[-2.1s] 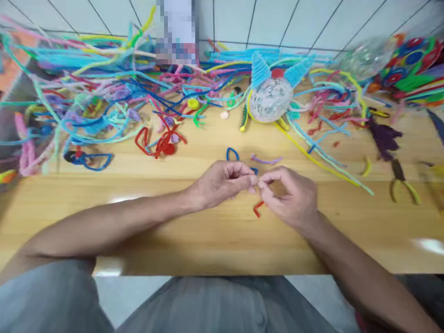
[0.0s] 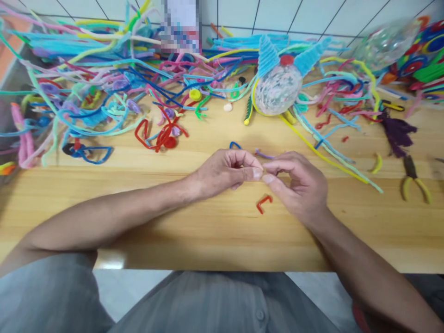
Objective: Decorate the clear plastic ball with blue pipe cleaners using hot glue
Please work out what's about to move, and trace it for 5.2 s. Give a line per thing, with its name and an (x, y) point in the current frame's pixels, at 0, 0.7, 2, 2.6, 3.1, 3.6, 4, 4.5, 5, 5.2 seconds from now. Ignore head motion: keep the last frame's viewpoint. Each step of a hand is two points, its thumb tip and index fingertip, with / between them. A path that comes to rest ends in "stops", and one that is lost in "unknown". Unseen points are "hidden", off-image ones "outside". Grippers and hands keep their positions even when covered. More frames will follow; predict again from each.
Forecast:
left hand: (279, 180)/(258, 177) (287, 196)/(259, 189) (247, 160)/(250, 165) (248, 159)/(250, 166) (248, 160)/(251, 165) (248, 161)/(251, 167) (248, 161)/(251, 167) (246, 153)/(249, 157) (246, 150)/(245, 155) (247, 151)/(246, 155)
right hand: (261, 174)/(261, 172) (262, 184)/(263, 186) (268, 181)/(269, 194) (266, 189)/(275, 205) (266, 194)/(263, 196) (264, 191)/(263, 197) (287, 173)/(288, 175) (305, 146)/(303, 156) (313, 180)/(309, 184) (312, 191)/(306, 195)

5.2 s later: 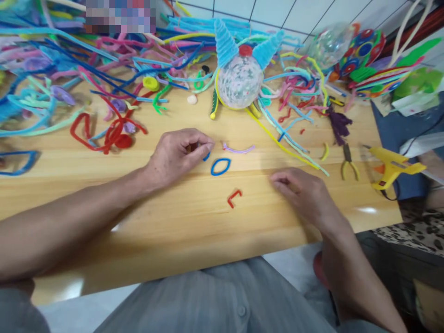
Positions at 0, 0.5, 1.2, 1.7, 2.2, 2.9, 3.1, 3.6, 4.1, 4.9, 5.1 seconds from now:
left hand: (213, 148)/(214, 151) (212, 149)/(214, 152) (208, 146)/(209, 148) (205, 146)/(208, 147) stops
right hand: (276, 181)/(271, 185) (274, 183)/(271, 187) (337, 126)/(340, 133) (317, 140)/(319, 145) (326, 135)/(319, 139) (313, 144)/(315, 147) (311, 143)/(314, 147) (335, 128)/(340, 132) (344, 124)/(343, 129) (343, 123)/(338, 135) (346, 123)/(341, 137)

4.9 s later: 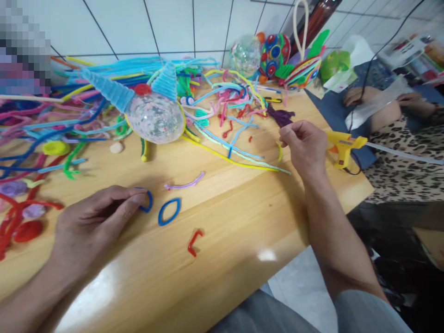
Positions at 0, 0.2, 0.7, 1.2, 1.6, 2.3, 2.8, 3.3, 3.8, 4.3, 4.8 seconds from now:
yellow hot glue gun: (344, 146) (344, 146) (344, 146) (344, 146) (344, 146) (345, 145) (348, 135) (322, 145) (302, 152) stops
right hand: (278, 123)/(281, 134) (281, 123)/(284, 135) (272, 132)/(279, 143) (272, 141)/(270, 146) (273, 141)/(267, 141) (328, 150)/(338, 162) (335, 146)/(344, 144) unknown

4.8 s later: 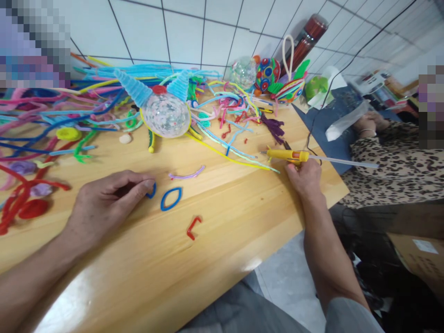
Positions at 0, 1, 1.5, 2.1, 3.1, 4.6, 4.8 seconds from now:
yellow hot glue gun: (289, 156) (304, 149) (315, 144) stops
blue pipe cleaner loop: (151, 190) (151, 190) (151, 190) (151, 190) (151, 190) (163, 175) (172, 182)

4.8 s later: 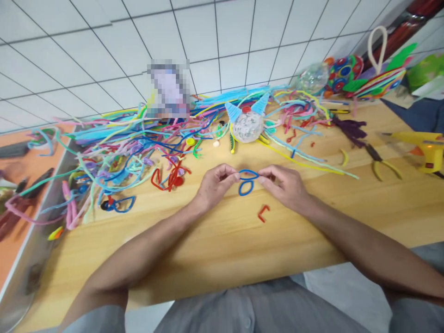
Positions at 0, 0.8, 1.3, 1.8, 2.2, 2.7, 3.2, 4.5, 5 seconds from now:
blue pipe cleaner loop: (248, 175) (249, 175) (247, 175) (250, 169) (249, 170) (250, 171) (261, 211) (266, 165) (267, 171)
left hand: (244, 175)/(236, 179) (246, 181)/(243, 181) (244, 180)/(240, 176) (247, 192)/(245, 184) (241, 189)/(244, 184) (244, 190)/(242, 177) (269, 202)/(263, 198) (279, 170)/(258, 175) (271, 174)/(257, 178)
right hand: (256, 177)/(256, 178) (256, 172)/(262, 181) (254, 173)/(260, 182) (257, 167)/(262, 176) (256, 169)/(261, 177) (257, 170)/(261, 178) (271, 200)/(265, 206) (268, 167)/(264, 173) (268, 162)/(271, 165)

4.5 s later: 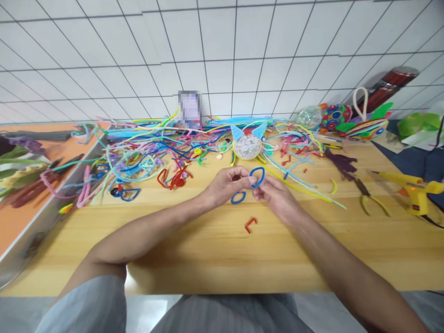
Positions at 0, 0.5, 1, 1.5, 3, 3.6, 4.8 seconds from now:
blue pipe cleaner loop: (257, 178) (257, 183) (255, 179) (267, 169) (243, 179) (244, 178) (248, 177)
clear plastic ball with blue ears: (248, 146) (248, 146) (248, 146) (248, 147) (245, 173) stops
left hand: (264, 181)/(250, 186) (260, 186)/(249, 189) (254, 184)/(246, 187) (249, 162)/(241, 135) (250, 192)/(239, 158) (250, 192)/(239, 158) (241, 186)/(240, 158)
right hand: (257, 179)/(255, 186) (258, 176)/(263, 180) (258, 174)/(263, 179) (271, 165)/(275, 170) (249, 177)/(250, 182) (249, 175)/(253, 181) (256, 173)/(258, 181)

